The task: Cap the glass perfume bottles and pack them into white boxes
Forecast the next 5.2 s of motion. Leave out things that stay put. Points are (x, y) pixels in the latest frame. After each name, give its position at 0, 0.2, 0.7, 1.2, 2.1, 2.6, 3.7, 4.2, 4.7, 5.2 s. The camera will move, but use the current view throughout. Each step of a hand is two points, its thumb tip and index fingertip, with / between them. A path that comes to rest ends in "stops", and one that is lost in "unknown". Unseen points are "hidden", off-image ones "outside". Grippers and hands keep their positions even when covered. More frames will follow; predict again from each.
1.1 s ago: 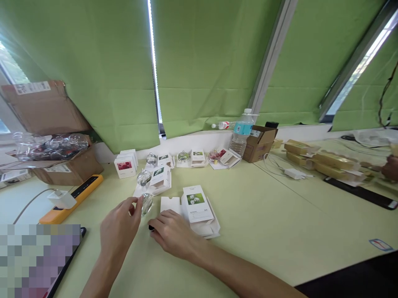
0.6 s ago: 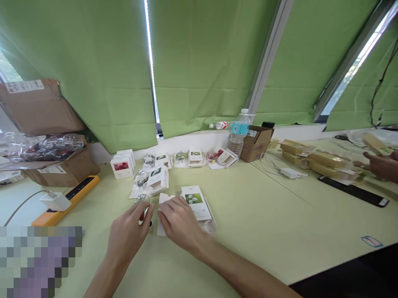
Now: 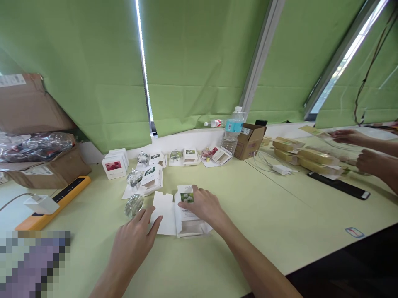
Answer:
white perfume box with green flower picture: (188, 205) (188, 205) (186, 200) (191, 186) (169, 210) (167, 212) (166, 213) (170, 212) (172, 212) (173, 211)
white cardboard insert sheet: (170, 215) (170, 215) (177, 225) (200, 221) (232, 215) stops
left hand: (157, 218)/(155, 211) (159, 219)/(157, 211) (164, 226)/(162, 216) (181, 234)/(179, 221) (174, 232)/(165, 251) (145, 214)/(143, 215) (154, 224)/(156, 216) (163, 222)/(160, 215) (159, 212)/(160, 210) (160, 214)/(164, 212)
right hand: (181, 203)/(192, 195) (183, 207)/(191, 190) (189, 194)/(190, 196) (197, 175)/(195, 181) (184, 198)/(183, 206) (189, 203)/(194, 213) (178, 203)/(179, 210) (179, 207)/(186, 217) (181, 206)/(190, 218) (180, 206)/(190, 215)

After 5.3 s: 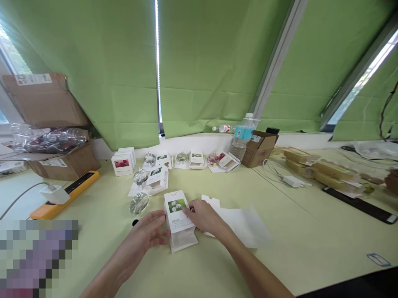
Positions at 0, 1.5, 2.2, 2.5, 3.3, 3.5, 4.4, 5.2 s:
white perfume box with green flower picture: (178, 214) (179, 207) (178, 203) (179, 200) (175, 203) (174, 202) (173, 204) (175, 209)
left hand: (165, 214)/(169, 213) (166, 212)/(168, 209) (175, 204)/(174, 198) (176, 198)/(178, 195) (170, 201)/(173, 196) (172, 201)/(167, 191) (174, 204)/(167, 192) (174, 205)/(172, 193)
right hand: (185, 209)/(195, 219) (186, 203)/(186, 208) (186, 204)/(187, 205) (189, 197)/(189, 204) (186, 197)/(191, 210) (187, 195)/(192, 208) (184, 201)/(185, 212) (183, 204)/(174, 207)

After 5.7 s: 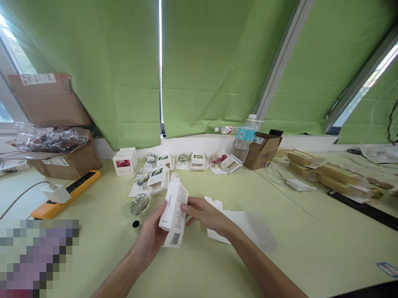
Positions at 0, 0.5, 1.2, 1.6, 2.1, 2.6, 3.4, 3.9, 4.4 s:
white perfume box with green flower picture: (175, 209) (176, 212) (177, 212) (176, 211) (177, 212) (174, 212) (181, 198) (179, 206) (179, 215)
left hand: (166, 201)/(178, 202) (165, 201)/(172, 200) (175, 205)/(174, 198) (174, 204)/(173, 197) (173, 204)/(174, 198) (167, 201)/(166, 198) (164, 200)/(166, 197) (173, 206)/(165, 189) (173, 204)/(163, 186)
right hand: (183, 206)/(175, 206) (186, 201)/(178, 209) (188, 205)/(186, 211) (187, 205)/(184, 210) (186, 207)/(184, 210) (191, 210)/(187, 182) (187, 207)/(184, 198) (186, 211)/(182, 202) (191, 202)/(189, 183)

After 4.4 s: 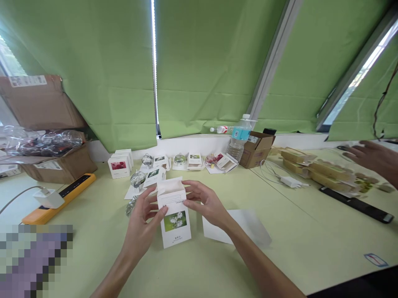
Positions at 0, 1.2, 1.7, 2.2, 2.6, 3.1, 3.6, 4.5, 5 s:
white perfume box with green flower picture: (174, 215) (177, 219) (179, 223) (180, 223) (180, 224) (180, 225) (180, 226) (183, 232) (184, 233)
left hand: (168, 205)/(159, 187) (168, 209)/(166, 195) (172, 212)/(171, 199) (172, 214)/(169, 199) (172, 215)/(165, 200) (172, 215)/(168, 196) (172, 215)/(170, 198) (175, 219)/(170, 203) (176, 221)/(175, 207)
right hand: (187, 202)/(184, 183) (188, 201)/(187, 184) (193, 192)/(183, 193) (188, 197)/(182, 194) (189, 199)/(183, 196) (188, 199)/(182, 197) (189, 199)/(181, 198) (183, 204)/(177, 199) (182, 205)/(177, 202)

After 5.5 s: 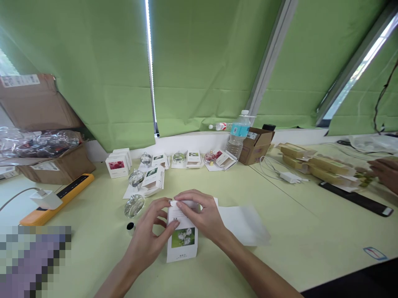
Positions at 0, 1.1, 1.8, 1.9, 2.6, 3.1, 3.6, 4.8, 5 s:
white perfume box with green flower picture: (182, 233) (177, 226) (177, 226) (177, 226) (176, 228) (173, 229) (166, 212) (172, 196) (176, 190)
left hand: (175, 221)/(173, 207) (168, 211)/(163, 196) (166, 210)/(162, 196) (167, 210)/(162, 196) (167, 209)/(162, 196) (161, 204)/(158, 195) (153, 200)/(155, 193) (163, 204)/(160, 194) (165, 208)/(164, 200)
right hand: (181, 203)/(175, 202) (185, 198)/(181, 186) (185, 196)/(181, 190) (186, 196)/(181, 190) (185, 196)/(181, 193) (189, 195)/(180, 186) (181, 211)/(172, 194) (181, 207)/(179, 195) (184, 201)/(183, 192)

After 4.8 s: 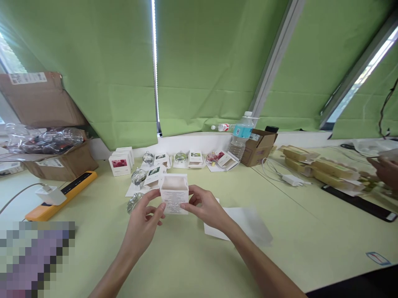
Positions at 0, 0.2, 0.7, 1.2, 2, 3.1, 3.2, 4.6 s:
white perfume box with green flower picture: (175, 195) (178, 189) (181, 186) stops
white cardboard insert sheet: (238, 224) (238, 224) (238, 224) (238, 224) (233, 223) (212, 231) (203, 230) (178, 225)
left hand: (166, 203)/(163, 192) (168, 206)/(167, 199) (177, 221)/(178, 221) stops
right hand: (184, 206)/(182, 195) (186, 201)/(186, 191) (189, 197)/(187, 190) (191, 194)/(186, 183) (207, 192)/(205, 191) (196, 200)/(195, 205) (191, 200)/(189, 207) (196, 208)/(195, 210)

